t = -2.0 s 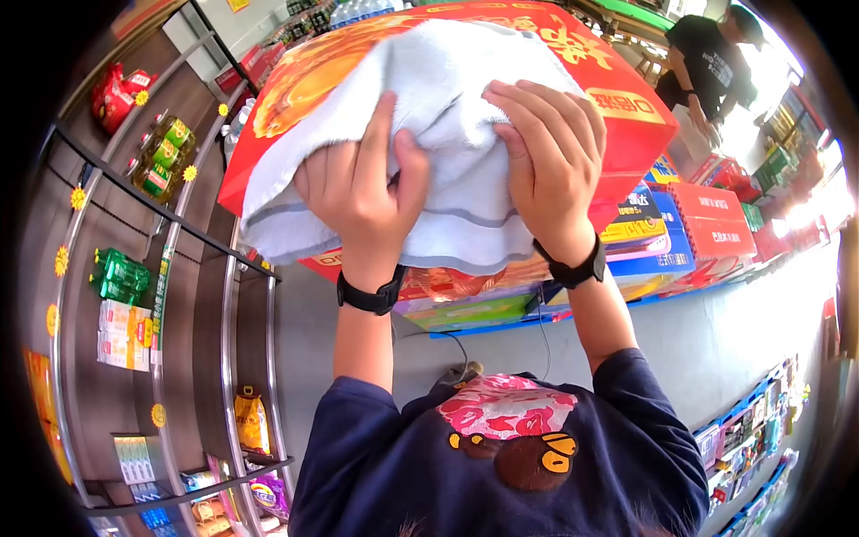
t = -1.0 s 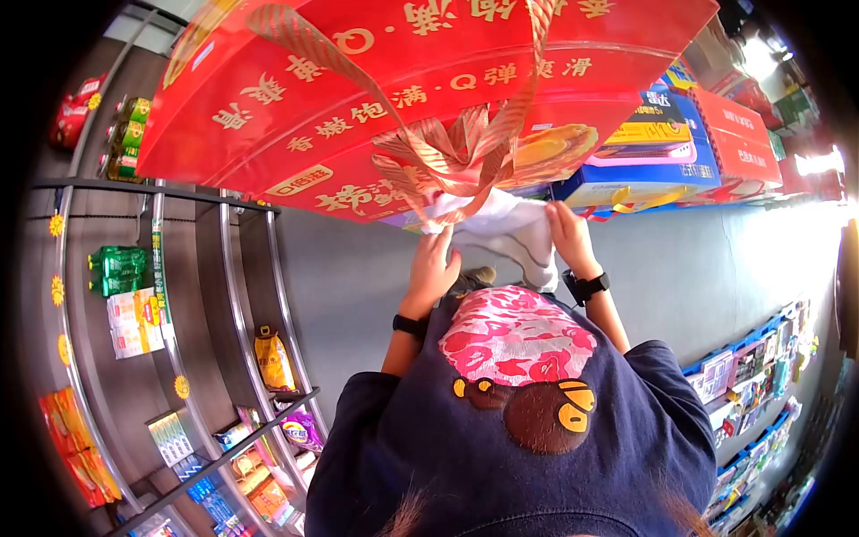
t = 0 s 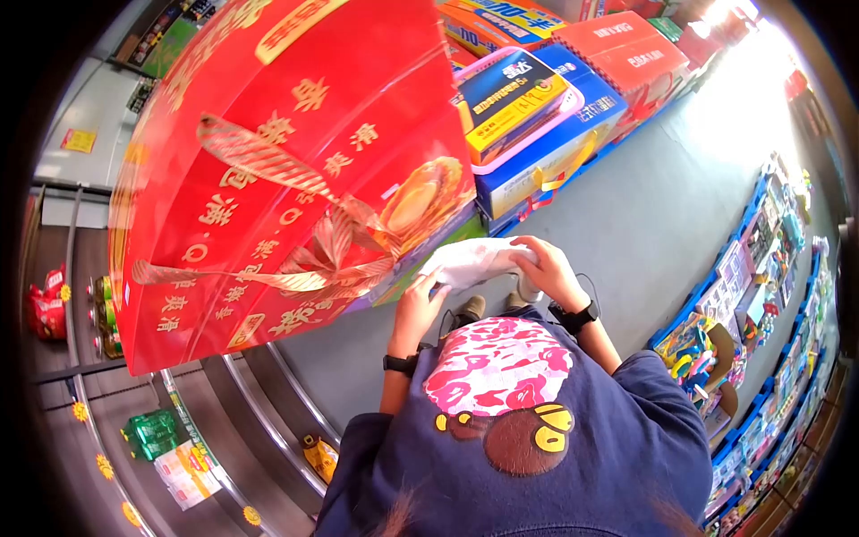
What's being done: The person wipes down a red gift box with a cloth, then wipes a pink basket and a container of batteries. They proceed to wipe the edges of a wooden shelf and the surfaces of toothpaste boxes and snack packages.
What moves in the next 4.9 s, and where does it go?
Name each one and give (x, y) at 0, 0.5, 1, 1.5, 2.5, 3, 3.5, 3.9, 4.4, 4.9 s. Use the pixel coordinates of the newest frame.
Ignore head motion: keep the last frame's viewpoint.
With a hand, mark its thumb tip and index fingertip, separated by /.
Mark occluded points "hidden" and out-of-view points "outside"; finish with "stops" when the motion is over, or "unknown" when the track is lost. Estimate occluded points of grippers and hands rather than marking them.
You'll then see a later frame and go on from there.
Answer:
white cloth with gray stripe: (476, 262) (553, 245) (587, 146) (516, 84) (490, 99) (490, 104) (575, 84) (572, 52) (519, 73) (516, 80)
left hand: (447, 284)/(442, 259) (508, 249)/(504, 236) (542, 161)/(537, 146) (529, 115)/(505, 76) (500, 137)/(472, 137) (523, 122)/(498, 124) (573, 95)/(561, 82) (518, 37)/(505, 23) (496, 136)/(484, 124) (506, 140)/(504, 112)
right hand: (515, 256)/(518, 237) (597, 273)/(597, 258) (635, 153)/(628, 119) (532, 99)/(523, 79) (504, 126)/(473, 112) (492, 114)/(457, 106) (598, 92)/(587, 84) (626, 34)/(608, 14) (590, 62)/(572, 53) (556, 61)/(543, 53)

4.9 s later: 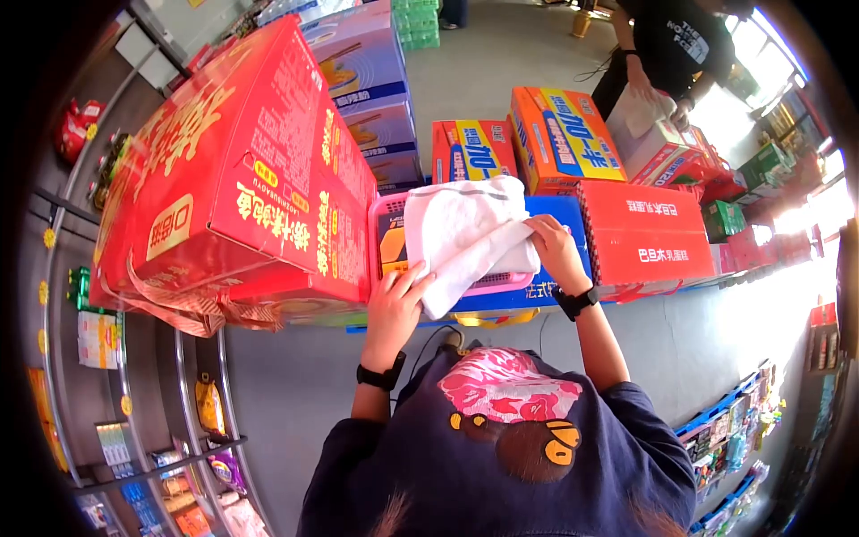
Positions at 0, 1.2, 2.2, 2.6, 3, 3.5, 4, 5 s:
white cloth with gray stripe: (468, 238) (467, 242) (477, 290) (478, 231) (464, 255) (427, 264) (438, 254) (466, 228)
left hand: (415, 292)/(427, 268) (418, 301)/(414, 297) (371, 276)/(384, 280) (378, 277)/(385, 287) (405, 304)/(401, 309) (397, 309)/(391, 300) (420, 262)/(416, 252) (473, 265)/(453, 218)
right hand: (534, 231)/(525, 217) (545, 262)/(551, 250) (604, 233)/(585, 237) (582, 230)/(571, 243) (559, 212)/(551, 211) (468, 292)/(465, 277) (506, 250)/(489, 235) (471, 271)/(466, 215)

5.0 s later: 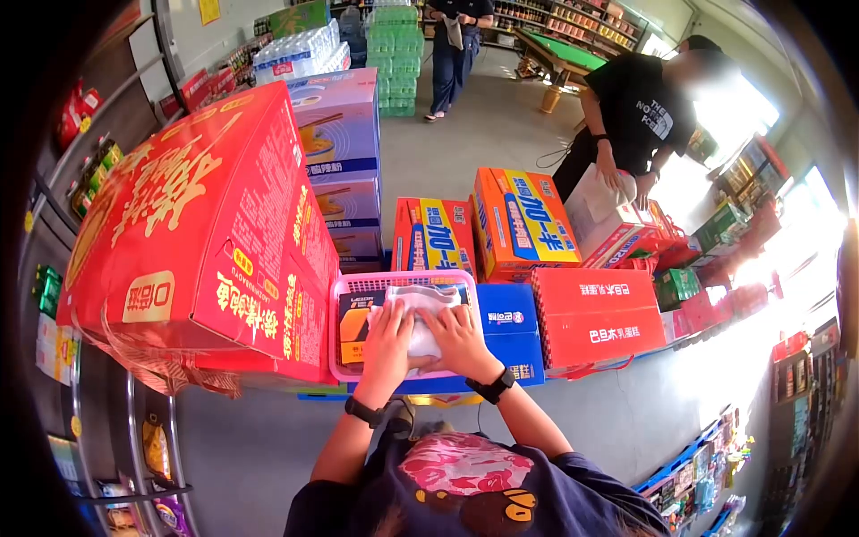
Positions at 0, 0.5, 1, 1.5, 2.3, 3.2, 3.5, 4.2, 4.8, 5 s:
white cloth with gray stripe: (423, 317) (423, 335) (433, 368) (401, 372) (340, 466) outside (155, 522) (97, 503) hidden hidden
left hand: (427, 352)/(411, 307) (418, 364)/(416, 336) (419, 387)/(422, 373) (389, 403)/(396, 383) (315, 464)/(310, 449) outside/(178, 534) (150, 530)/(157, 524) unknown
right hand: (425, 357)/(424, 305) (423, 362)/(423, 333) (431, 391)/(430, 365) (414, 394)/(404, 376) (381, 467)/(358, 443) (171, 534)/(170, 527) (143, 507)/(145, 504) (89, 493)/(91, 492) unknown

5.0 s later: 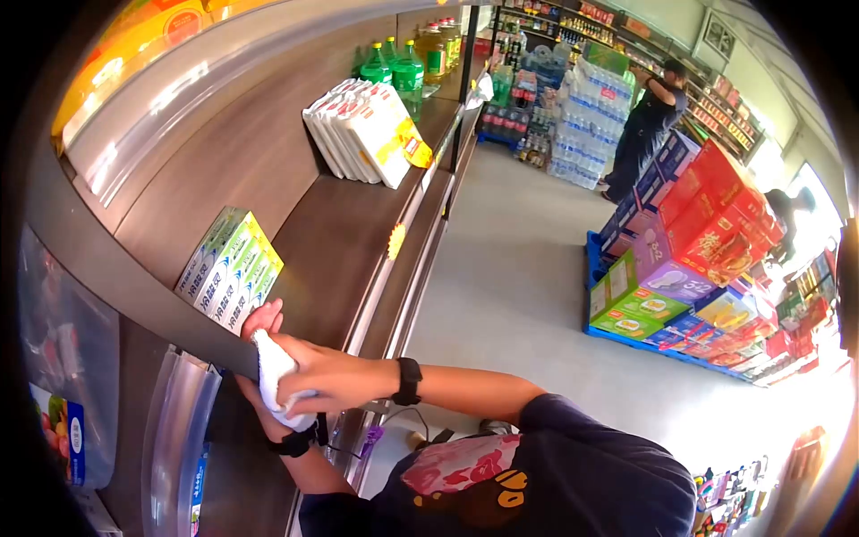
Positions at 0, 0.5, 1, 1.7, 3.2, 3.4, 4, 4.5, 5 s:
white cloth with gray stripe: (278, 379) (283, 367) (313, 385) (493, 341) (517, 176) (530, 160) (525, 174) stops
left hand: (250, 337)/(264, 304) (292, 393)/(278, 347) (326, 402)/(309, 386) (487, 367)/(473, 342) (418, 159)/(411, 158) (420, 159)/(414, 159) (419, 171)/(412, 166) (431, 150)/(425, 143) (430, 155)/(429, 152)
right hand: (296, 416)/(285, 405) (281, 402)/(279, 396) (322, 410)/(307, 404) (497, 339)/(488, 319) (527, 180)/(523, 167) (536, 171)/(532, 161) (532, 179)/(529, 169) stops

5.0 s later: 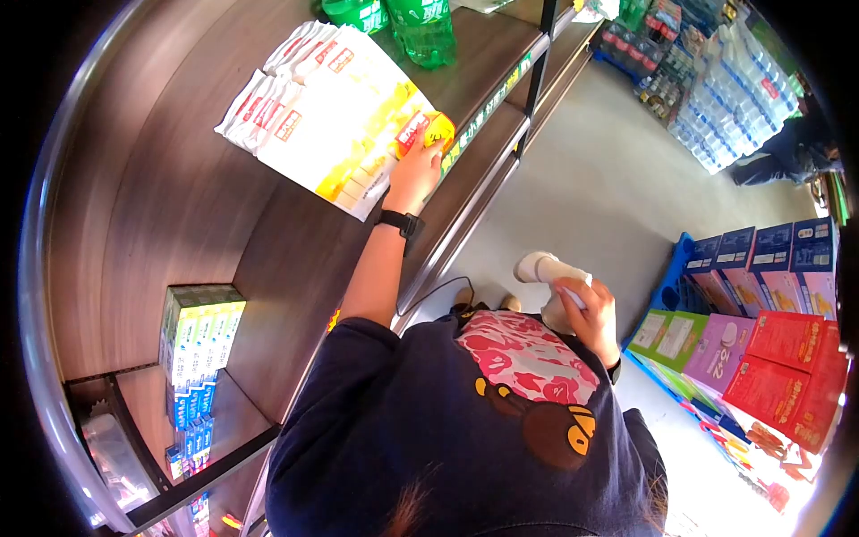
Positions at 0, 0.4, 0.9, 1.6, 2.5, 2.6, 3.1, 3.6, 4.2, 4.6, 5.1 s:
white cloth with gray stripe: (554, 281) (538, 281) (533, 274) (523, 270) (476, 251) (472, 251) (398, 221) (410, 206) (412, 211) (411, 209) (374, 213)
left hand: (437, 152)/(443, 140) (436, 154)/(439, 141) (338, 191)/(309, 190) (347, 189)/(335, 184) (445, 247)/(437, 233) (431, 250)/(423, 237) (380, 252)/(370, 241) (404, 226)/(397, 226) (405, 228)/(390, 218) (405, 228)/(391, 221) (352, 222)/(349, 211)
right hand: (562, 289)/(561, 279) (549, 292)/(546, 281) (543, 284)/(540, 273) (532, 276)/(529, 266) (506, 246)/(486, 232) (500, 236)/(483, 220) (400, 237)/(386, 220) (426, 209)/(400, 198) (427, 216)/(405, 199) (424, 215)/(403, 196) (371, 219)/(375, 202)

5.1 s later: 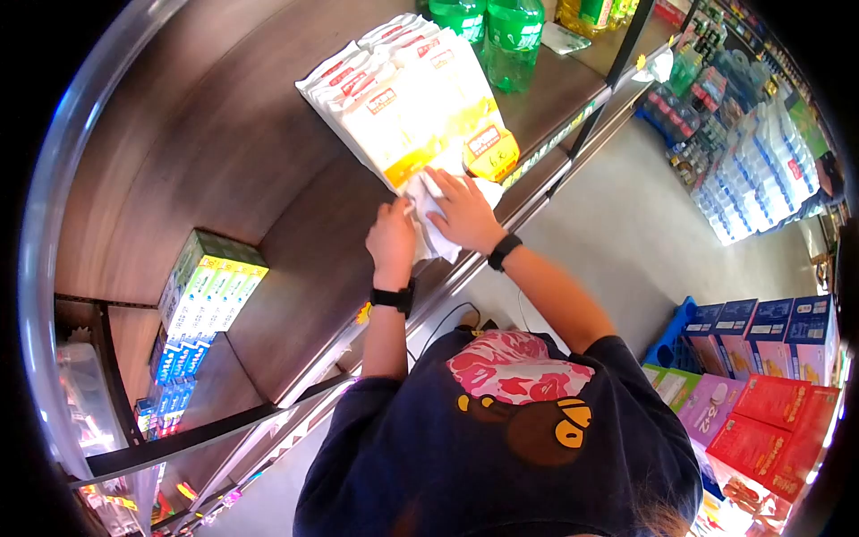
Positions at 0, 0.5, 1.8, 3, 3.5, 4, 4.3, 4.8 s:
white cloth with gray stripe: (435, 215) (451, 230) (533, 250) (519, 260) (537, 254) (543, 275) (564, 270) (545, 269)
left hand: (411, 218)/(410, 207) (431, 237)/(433, 226) (523, 262)/(526, 242) (524, 257)/(532, 245) (517, 256)/(531, 253) (522, 255)/(531, 256) (529, 257)/(532, 253) (536, 270)/(537, 267)
right hand: (432, 219)/(439, 204) (463, 225)/(455, 213) (534, 277)/(545, 256) (521, 320)/(504, 301) (567, 284)/(582, 259) (574, 289)/(580, 282) (566, 279)/(573, 270) (529, 302)/(532, 292)

